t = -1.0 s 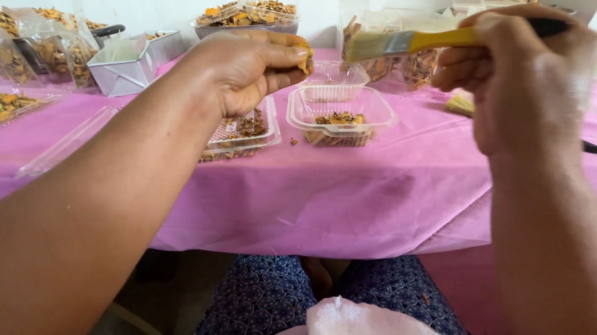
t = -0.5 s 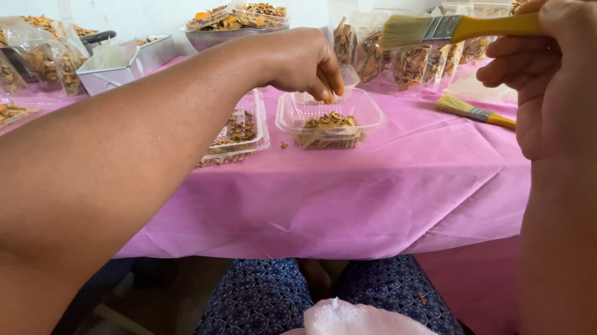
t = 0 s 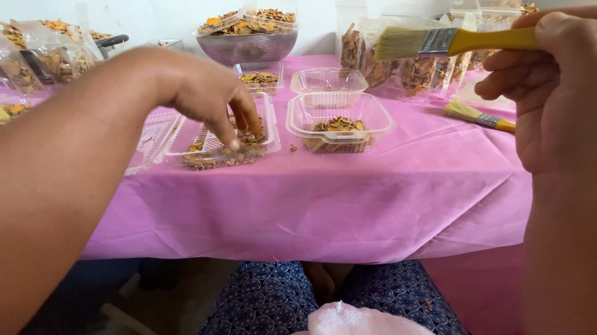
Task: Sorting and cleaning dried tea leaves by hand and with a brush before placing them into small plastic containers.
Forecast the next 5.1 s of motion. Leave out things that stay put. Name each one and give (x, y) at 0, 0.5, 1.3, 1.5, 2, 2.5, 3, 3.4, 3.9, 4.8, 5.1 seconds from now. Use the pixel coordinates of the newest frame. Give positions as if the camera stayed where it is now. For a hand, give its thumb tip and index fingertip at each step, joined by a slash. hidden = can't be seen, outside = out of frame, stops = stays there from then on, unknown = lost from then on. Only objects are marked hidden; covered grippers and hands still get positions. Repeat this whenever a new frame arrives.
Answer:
yellow-handled paintbrush: (485, 40) (477, 44) (301, 82) (313, 50) (300, 67) (298, 72) (492, 10) (517, 22) (505, 29) (485, 42) (476, 48)
clear ribbed clamshell container with dried pieces: (210, 142) (210, 142) (210, 142) (210, 142) (210, 142) (210, 142) (210, 142) (210, 142) (210, 142) (227, 135) (224, 139)
dried orange-brown tea piece: hidden hidden (220, 88) (222, 81) (219, 55) (227, 65) (317, 58) (344, 117) hidden hidden hidden
left hand: (233, 151)/(258, 137) (244, 150)/(245, 141) (229, 98)/(227, 85) (225, 87)/(224, 80) (215, 55)/(220, 58) (222, 57)/(223, 55) (328, 69)/(327, 62) (326, 92)/(356, 110) (215, 137)/(238, 132) (253, 134)/(266, 129) (249, 138)/(266, 140)
right hand: (547, 27)/(517, 29) (539, 34)/(514, 33) (319, 64)/(311, 69) (342, 33)/(328, 38) (325, 51)/(316, 54) (331, 47)/(314, 66) (545, 3)/(497, 28) (581, 21)/(539, 34) (562, 27)/(520, 37) (542, 39)/(509, 44) (535, 42)/(506, 44)

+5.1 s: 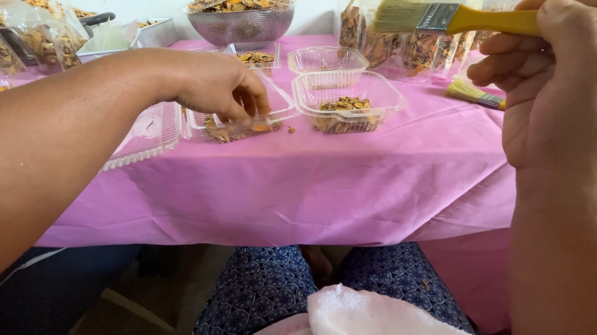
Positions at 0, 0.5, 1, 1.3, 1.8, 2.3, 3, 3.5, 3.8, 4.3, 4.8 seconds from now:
yellow-handled paintbrush: (487, 21) (484, 17) (489, 15) (485, 13) (497, 14) (490, 14) (314, 7) outside outside outside outside
clear ribbed clamshell container with dried pieces: (213, 123) (211, 121) (207, 125) (204, 127) (216, 121) (221, 118) (228, 114) stops
dried orange-brown tea piece: hidden hidden hidden hidden hidden (230, 113) (257, 53) (265, 47) (257, 53) (263, 69) (261, 41)
left hand: (242, 122)/(260, 124) (187, 116)/(236, 121) (201, 119)/(227, 126) (218, 135)/(248, 122) (229, 119)/(247, 119) (221, 117)/(241, 117) (249, 50)/(252, 46) (255, 51)/(260, 44) (253, 61)/(257, 53) (263, 74)/(262, 66) (258, 44)/(263, 40)
right hand: (552, 13)/(519, 16) (549, 10)/(509, 22) (556, 7)/(518, 19) (554, 8)/(526, 7) (556, 3)/(529, 3) outside/(519, 4) outside outside/(339, 4) outside outside outside

